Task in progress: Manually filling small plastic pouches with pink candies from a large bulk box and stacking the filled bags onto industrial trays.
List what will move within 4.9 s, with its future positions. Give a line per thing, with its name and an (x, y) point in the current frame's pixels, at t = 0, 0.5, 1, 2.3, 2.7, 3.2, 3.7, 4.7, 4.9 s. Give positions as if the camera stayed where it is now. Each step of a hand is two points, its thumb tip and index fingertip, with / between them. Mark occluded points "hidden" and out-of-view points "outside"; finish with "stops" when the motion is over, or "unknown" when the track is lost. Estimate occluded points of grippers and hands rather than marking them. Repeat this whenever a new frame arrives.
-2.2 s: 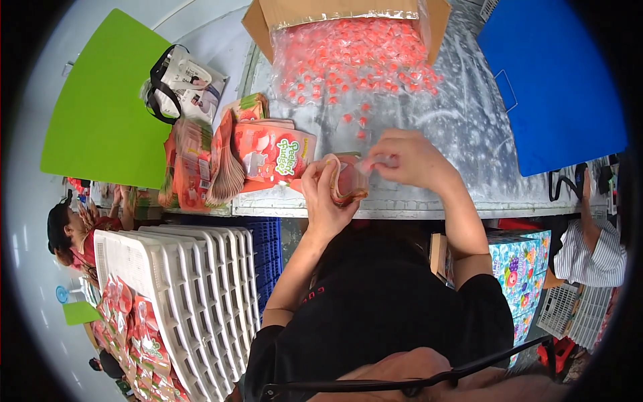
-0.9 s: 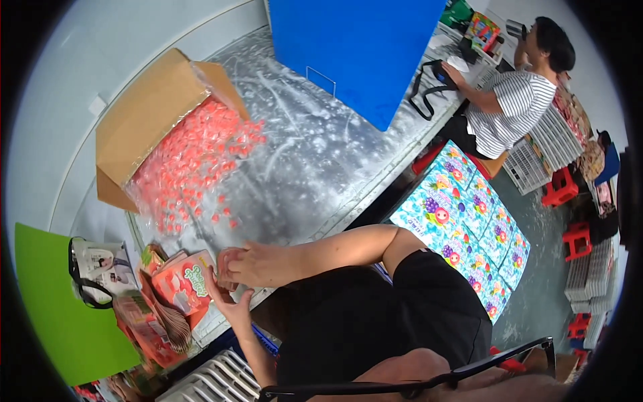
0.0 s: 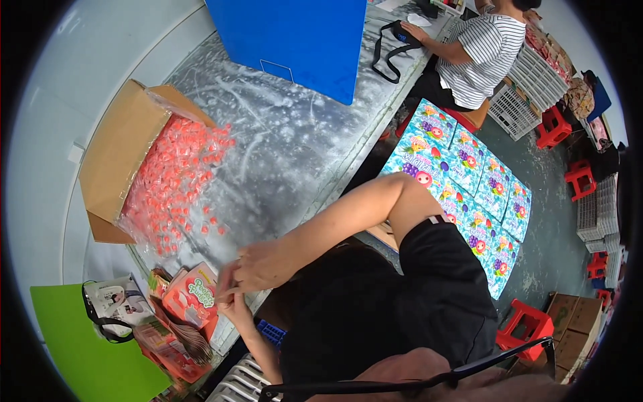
red printed candy pouch: (226, 282) (238, 274) (230, 280) (228, 290) (228, 290) (220, 300) (199, 325) hidden hidden
left hand: (236, 285)/(237, 282) (243, 276)/(244, 275) (226, 278)/(231, 272) (207, 300)/(210, 287) (199, 302)/(207, 285) (195, 316)/(196, 302) (180, 344)/(175, 331) (284, 390)/(288, 398) (341, 372)/(348, 380)
right hand: (255, 288)/(256, 282) (260, 275)/(259, 271) (246, 272)/(246, 267) (207, 271)/(204, 269) (203, 265)/(204, 264) (201, 274)/(200, 273) (186, 273)/(178, 274) (245, 287)/(247, 290) (247, 284)/(249, 287)

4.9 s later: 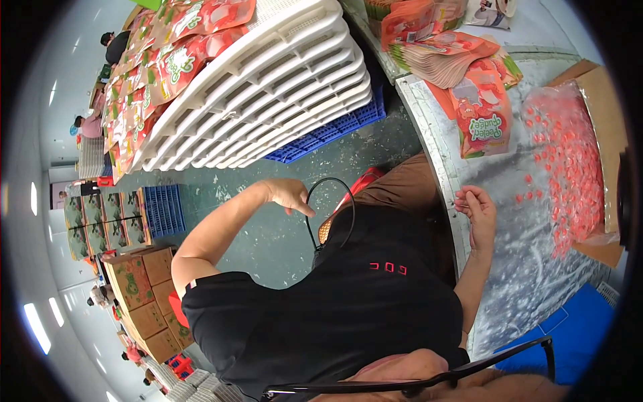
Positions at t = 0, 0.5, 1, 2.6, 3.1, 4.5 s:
red printed candy pouch: (481, 113) (481, 113) (481, 113) (492, 127) (464, 175) (453, 207)
black cable: (327, 179) (296, 173) (292, 171) hidden hidden hidden
left hand: (312, 211)/(296, 209) (303, 185)/(303, 184) (291, 183)/(294, 189) (471, 169)/(484, 156) (492, 184)/(487, 178) (439, 210)/(463, 204)
right hand: (469, 192)/(463, 187) (468, 192)/(462, 187) (460, 192)/(455, 188) (495, 157)/(501, 160) (479, 198)/(499, 198) (452, 245)/(451, 222)

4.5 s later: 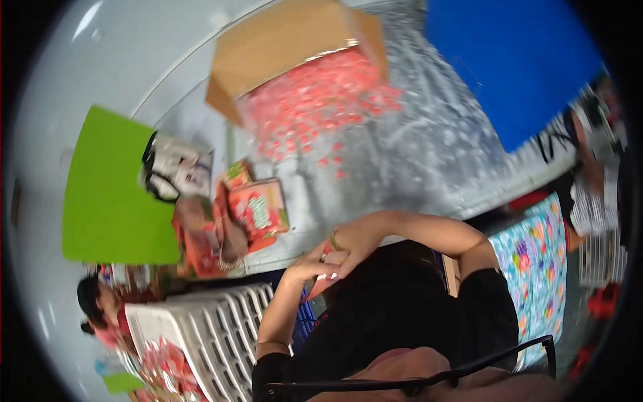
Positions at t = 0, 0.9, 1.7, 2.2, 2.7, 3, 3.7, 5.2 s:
red printed candy pouch: (323, 266) (303, 257) (305, 267) (306, 266) (304, 264) (309, 252) (310, 235) (289, 247)
handful of pink wrapped candies: hidden hidden hidden (360, 204) (350, 202) (359, 205) (299, 213) hidden
left hand: (333, 272)/(339, 238) (316, 266)/(312, 234) (315, 277)/(308, 243) (315, 276)/(308, 243) (315, 272)/(303, 238) (324, 260)/(302, 226) (338, 241)/(307, 210) (309, 247)/(278, 233)
right hand: (343, 280)/(332, 272) (326, 180)/(318, 161) (361, 211)/(354, 195) (343, 147)/(341, 144) (353, 209)/(346, 193) (365, 218)/(360, 207) (309, 208)/(313, 206) (354, 172)/(350, 154)

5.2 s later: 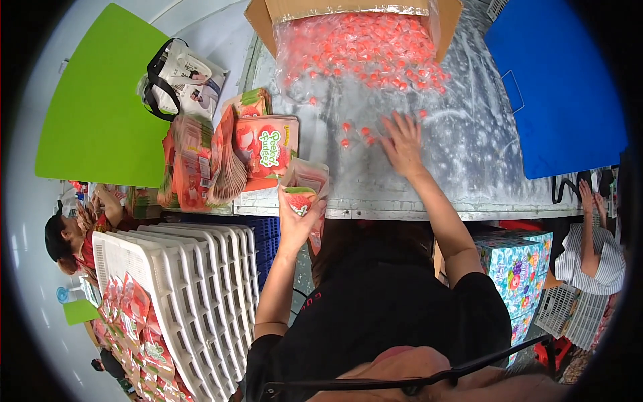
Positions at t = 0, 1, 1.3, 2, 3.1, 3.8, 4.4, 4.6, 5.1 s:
red printed candy pouch: (303, 196) (316, 181) (320, 180) (323, 184) (306, 194) (322, 183) (335, 170) (330, 168) (325, 169)
handful of pink wrapped candies: (366, 135) (342, 145) (334, 157) hidden hidden hidden hidden hidden hidden
handful of pink wrapped candies: hidden hidden hidden (381, 80) (368, 142) (374, 133) (339, 151) hidden hidden
left hand: (321, 201)/(292, 176) (331, 195)/(307, 160) (333, 195)/(311, 157) (340, 199)/(317, 167) (322, 207)/(300, 180) (333, 199)/(308, 163) (345, 188)/(319, 152) (344, 181)/(310, 148) (331, 193)/(292, 159)
right hand: (384, 138)/(386, 118) (344, 132)/(338, 135) (337, 148)/(327, 145) (365, 94)/(370, 81) (379, 151)/(388, 123) (366, 130)/(367, 129) (339, 140)/(334, 126) (343, 141)/(338, 129) (353, 180)/(347, 173)

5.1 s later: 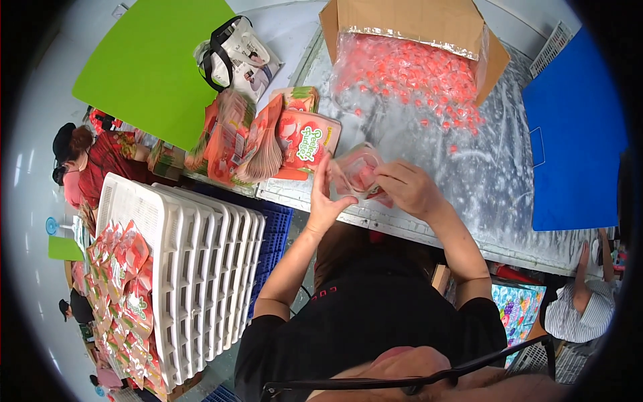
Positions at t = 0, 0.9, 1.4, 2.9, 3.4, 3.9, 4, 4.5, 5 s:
red printed candy pouch: (359, 175) (360, 195) (355, 191) (94, 247) (99, 277) (107, 230) stops
left hand: (358, 199)/(330, 158) (338, 185)/(345, 177) (332, 179)/(343, 171) (112, 212)/(98, 210) (116, 251)/(104, 251) (97, 258)/(98, 262) (98, 201)/(97, 199) (335, 158)/(323, 149) (334, 156)/(328, 160)
right hand: (385, 189)/(382, 181) (383, 173)/(381, 171) (369, 167)/(365, 166) (362, 158)/(360, 163) (353, 160)/(349, 159) (342, 171)/(344, 174) (359, 171)/(358, 173) (353, 183)/(351, 182) (345, 168)/(337, 154)

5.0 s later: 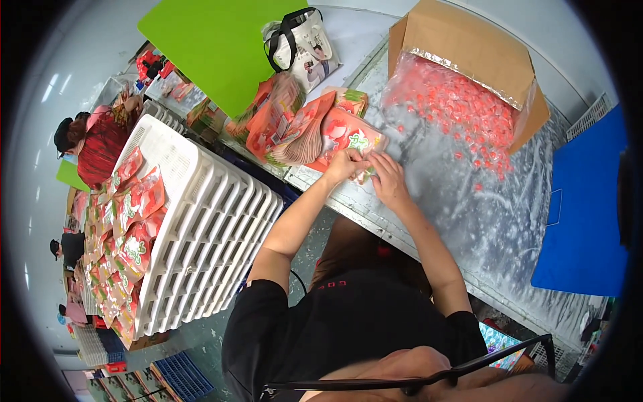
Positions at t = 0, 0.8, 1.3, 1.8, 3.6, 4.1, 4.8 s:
red printed candy pouch: (353, 141) (349, 157) (364, 177) (369, 176) (377, 201) (369, 209) (355, 202)
handful of pink wrapped candies: hidden hidden hidden hidden (453, 179) (425, 192) (416, 184)
left hand: (368, 162)/(360, 165) (433, 214)/(431, 213) (284, 326)/(308, 326) (387, 283)/(413, 220) (369, 224)/(379, 185) (365, 229)/(375, 188) (359, 223)/(360, 183)
right hand: (375, 175)/(372, 161) (376, 193)/(368, 180) (372, 199)/(369, 190) (380, 193)/(378, 187) (454, 161)/(462, 141) (434, 204)/(440, 187) (420, 197)/(425, 179)

